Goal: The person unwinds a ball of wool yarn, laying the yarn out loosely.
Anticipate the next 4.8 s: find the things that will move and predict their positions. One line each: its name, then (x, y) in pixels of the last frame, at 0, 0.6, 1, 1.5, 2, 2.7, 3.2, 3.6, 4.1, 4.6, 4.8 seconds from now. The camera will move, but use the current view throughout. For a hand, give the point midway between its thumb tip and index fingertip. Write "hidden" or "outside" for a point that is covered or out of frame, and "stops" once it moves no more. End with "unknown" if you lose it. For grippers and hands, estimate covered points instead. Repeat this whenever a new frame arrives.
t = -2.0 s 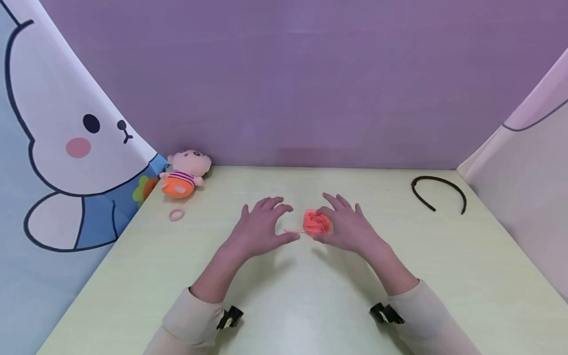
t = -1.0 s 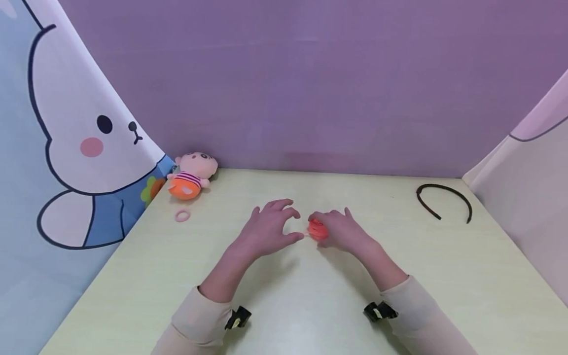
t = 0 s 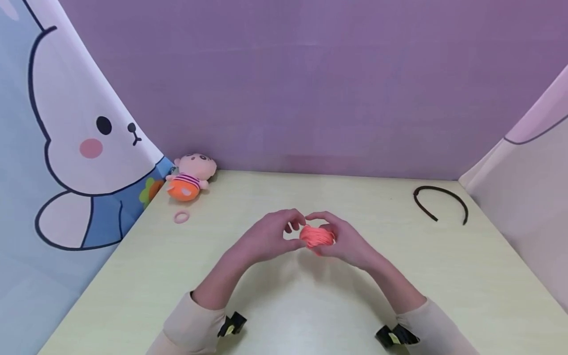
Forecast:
coral pink ball of yarn: (317, 237) (317, 245) (319, 245) (321, 244) (325, 242) (326, 238) (326, 238) (325, 238) (328, 234) stops
left hand: (303, 237) (302, 240) (288, 231) (273, 220) (262, 214) (244, 209) (230, 206) (221, 205) (232, 207) (305, 230) (306, 236)
right hand: (308, 234) (309, 240) (311, 238) (314, 234) (317, 230) (320, 226) (320, 225) (318, 225) (322, 220) stops

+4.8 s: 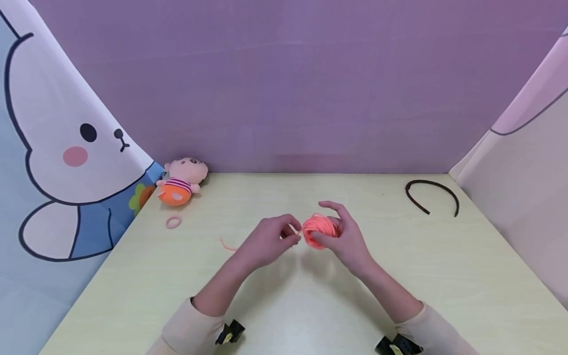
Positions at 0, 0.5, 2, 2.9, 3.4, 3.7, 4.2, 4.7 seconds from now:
coral pink ball of yarn: (319, 232) (324, 229) (328, 223) (329, 223) (330, 223) (330, 222) (328, 224) (324, 225)
left hand: (299, 236) (287, 226) (236, 200) (212, 193) (199, 193) (197, 194) (262, 211) (296, 233)
right hand: (313, 219) (319, 217) (327, 214) (329, 212) (330, 212) (330, 212) (329, 213) (325, 214)

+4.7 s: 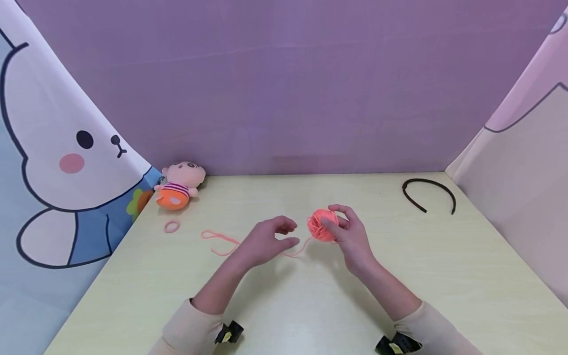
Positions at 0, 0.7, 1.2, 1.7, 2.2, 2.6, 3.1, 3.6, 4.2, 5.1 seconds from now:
coral pink ball of yarn: (323, 225) (322, 225) (323, 225) (323, 225) (322, 225) (323, 225) (324, 225) (325, 225) (318, 230) (314, 232)
left hand: (295, 234) (301, 247) (296, 246) (275, 236) (255, 214) (242, 207) (230, 203) (218, 201) (272, 225) (281, 233)
right hand: (324, 215) (322, 215) (323, 215) (323, 215) (323, 216) (323, 216) (324, 215) (324, 215) (318, 218) (313, 221)

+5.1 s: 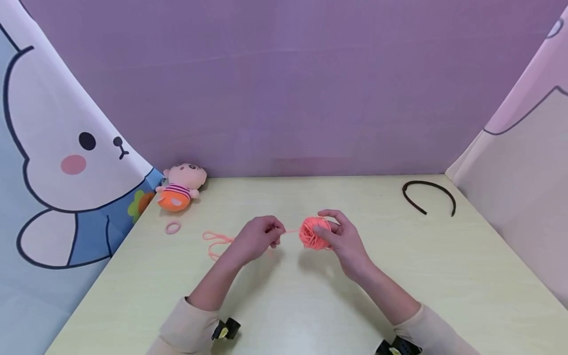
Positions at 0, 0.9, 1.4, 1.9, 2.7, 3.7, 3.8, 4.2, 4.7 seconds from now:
left hand: (282, 234) (264, 207) (259, 199) (256, 197) (258, 199) (252, 195) (251, 195) (242, 193) (223, 189)
right hand: (314, 222) (308, 231) (309, 231) (313, 227) (324, 211) (322, 217) stops

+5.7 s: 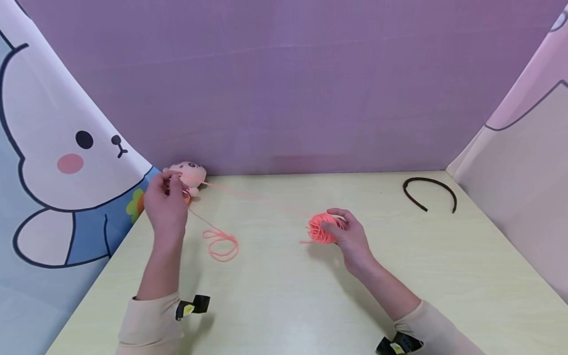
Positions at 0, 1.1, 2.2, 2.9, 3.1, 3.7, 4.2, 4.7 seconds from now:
left hand: (176, 173) (285, 218) (302, 236) (291, 229) (285, 226) (263, 210) (247, 200) (236, 196)

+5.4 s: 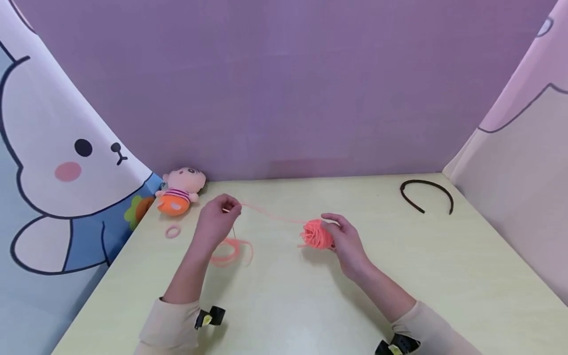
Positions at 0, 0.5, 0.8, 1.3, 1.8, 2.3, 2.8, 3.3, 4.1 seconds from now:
left hand: (237, 207) (291, 231) (300, 233) (303, 238) (295, 232) (277, 223) (255, 210) (236, 202) (221, 200)
right hand: (321, 219) (315, 225) (313, 228) (312, 229) (318, 224) stops

